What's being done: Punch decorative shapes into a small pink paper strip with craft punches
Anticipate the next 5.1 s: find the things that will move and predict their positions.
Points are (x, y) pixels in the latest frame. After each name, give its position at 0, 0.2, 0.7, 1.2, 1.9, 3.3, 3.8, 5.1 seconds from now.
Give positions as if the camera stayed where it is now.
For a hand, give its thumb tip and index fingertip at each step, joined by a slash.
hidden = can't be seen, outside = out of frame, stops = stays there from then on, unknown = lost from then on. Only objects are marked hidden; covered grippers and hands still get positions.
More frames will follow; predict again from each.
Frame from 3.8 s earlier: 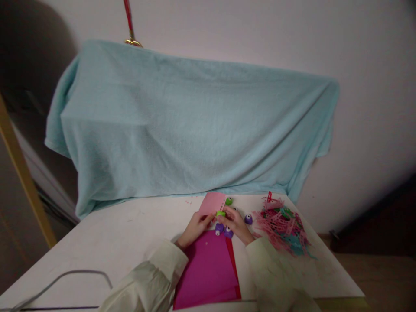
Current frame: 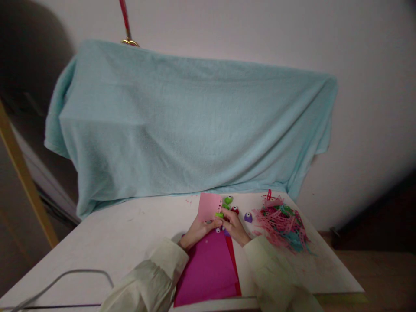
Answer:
green craft punch: hidden (220, 215) (222, 212) (220, 214) (223, 210) (223, 207) (223, 208) (221, 213)
left hand: (222, 221)/(221, 211) (221, 221)/(222, 211) (214, 212)/(218, 217) (211, 210)/(211, 219) (210, 209)/(209, 219) (212, 211)/(213, 215) (213, 212)/(214, 214) (215, 213)/(216, 217)

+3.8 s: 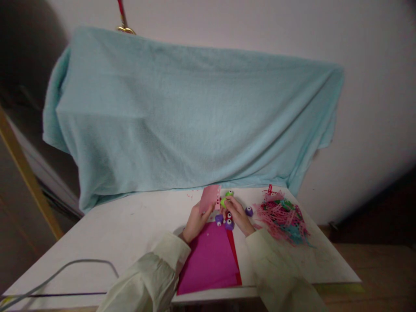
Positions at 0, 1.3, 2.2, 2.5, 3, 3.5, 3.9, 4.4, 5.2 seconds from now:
green craft punch: (224, 202) (222, 207) (222, 207) (222, 208) (222, 208) (223, 208) (224, 208) (224, 209) (238, 197)
left hand: (214, 206)/(215, 208) (216, 207)/(217, 211) (216, 208)/(219, 211) (217, 207)/(220, 207) (217, 207)/(220, 207) (217, 208)/(220, 211) (218, 209)/(221, 216) (217, 208)/(218, 216) (214, 205)/(212, 216)
right hand: (226, 201)/(222, 202) (220, 211)/(219, 211) (220, 211)/(218, 210) (220, 211)/(217, 208) (218, 213)/(218, 210) (219, 213)/(218, 213) (220, 211)/(218, 213) (219, 210)/(217, 212) (242, 193)/(236, 193)

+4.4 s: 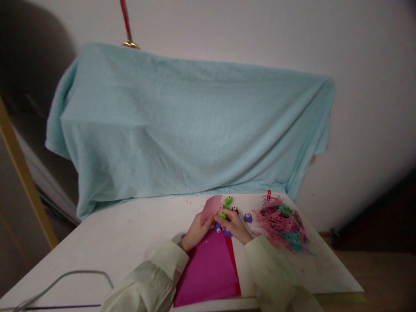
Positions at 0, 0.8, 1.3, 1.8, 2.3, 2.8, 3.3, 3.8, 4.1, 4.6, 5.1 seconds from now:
small pink paper: (211, 207) (209, 205) (209, 206) (212, 203) (214, 214) (207, 207) (199, 202) stops
green craft punch: (222, 215) (236, 203) (230, 215) (234, 213) (237, 209) (234, 205) (224, 210) (221, 212) (220, 214) stops
left hand: (215, 214)/(216, 223) (213, 212)/(211, 222) (214, 212)/(213, 222) (214, 212)/(213, 224) (220, 221)/(221, 221) (212, 211)/(213, 217) (204, 205)/(205, 216) stops
right hand: (217, 217)/(215, 218) (241, 199)/(234, 199) (221, 214)/(220, 211) (225, 210)/(224, 213) (229, 206)/(228, 207) (234, 207)/(233, 199) (223, 214)/(224, 204) (222, 216)/(220, 207) (222, 217)/(220, 211) (236, 206)/(232, 202) (241, 208)/(238, 201)

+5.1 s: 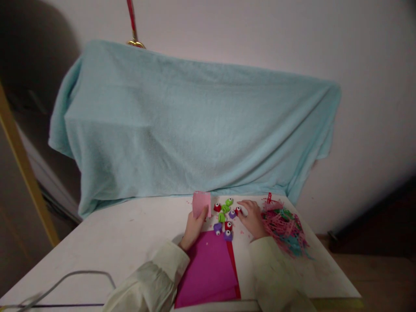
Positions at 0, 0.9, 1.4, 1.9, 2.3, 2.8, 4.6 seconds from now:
small pink paper: (202, 204) (203, 204) (208, 208) (214, 213) (214, 214) (215, 216) (215, 217)
red craft punch: (239, 211) (238, 204) (226, 210) (229, 208) (228, 209) (228, 212) (229, 215)
right hand: (241, 211)/(239, 204) (236, 207)/(237, 199) (227, 213)/(223, 208) (232, 209)/(227, 206) (231, 210)/(227, 208) (227, 215)/(227, 218) (226, 216)/(227, 221)

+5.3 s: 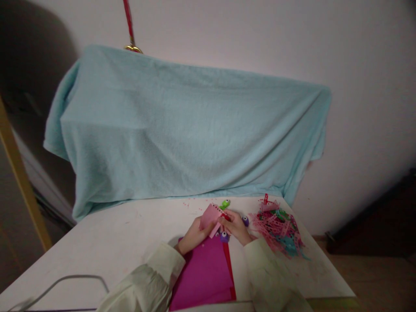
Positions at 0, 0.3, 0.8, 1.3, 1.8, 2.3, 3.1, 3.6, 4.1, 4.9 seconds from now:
red craft punch: (225, 216) (224, 212) (223, 213) (222, 213) (221, 217) (221, 215) (229, 206) (234, 214) (232, 216) (230, 217)
left hand: (216, 221)/(218, 226) (215, 220)/(216, 226) (214, 218)/(216, 225) (214, 218)/(215, 223) (213, 218)/(215, 222) (212, 216)/(213, 222) (209, 215)/(207, 223) (211, 215)/(212, 219) (212, 216)/(213, 219) (217, 220)/(216, 224)
right hand: (219, 218)/(220, 220) (222, 213)/(220, 217) (220, 217)/(220, 219) (220, 216)/(220, 217) (218, 222)/(219, 220) (218, 221)/(219, 215) (230, 209)/(228, 207) (225, 213)/(223, 208) (222, 216)/(221, 216) (220, 218)/(219, 217)

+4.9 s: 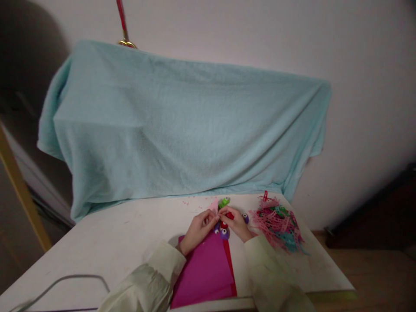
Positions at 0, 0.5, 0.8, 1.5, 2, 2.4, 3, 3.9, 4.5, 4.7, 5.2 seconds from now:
small pink paper: (213, 211) (212, 211) (212, 211) (212, 212) (212, 214) (209, 218) (213, 219) (210, 213) (204, 208) stops
red craft punch: (229, 215) (226, 220) (226, 219) (226, 221) (227, 219) (237, 211) (226, 221) (230, 221) (231, 217) (232, 209) (232, 207)
left hand: (217, 218)/(216, 222) (215, 217)/(215, 224) (215, 218)/(215, 224) (216, 220)/(216, 225) (217, 220)/(215, 225) (212, 214)/(212, 220) (214, 214)/(218, 216) (218, 219)/(220, 214) (212, 212)/(214, 218) stops
right hand: (220, 216)/(219, 215) (217, 220)/(215, 220) (217, 219)/(216, 220) (217, 221)/(216, 223) (218, 220)/(217, 222) (230, 208)/(229, 211) (219, 217)/(218, 218) (223, 211)/(224, 216) (230, 205)/(226, 213) (226, 212)/(229, 207) (232, 203)/(230, 206)

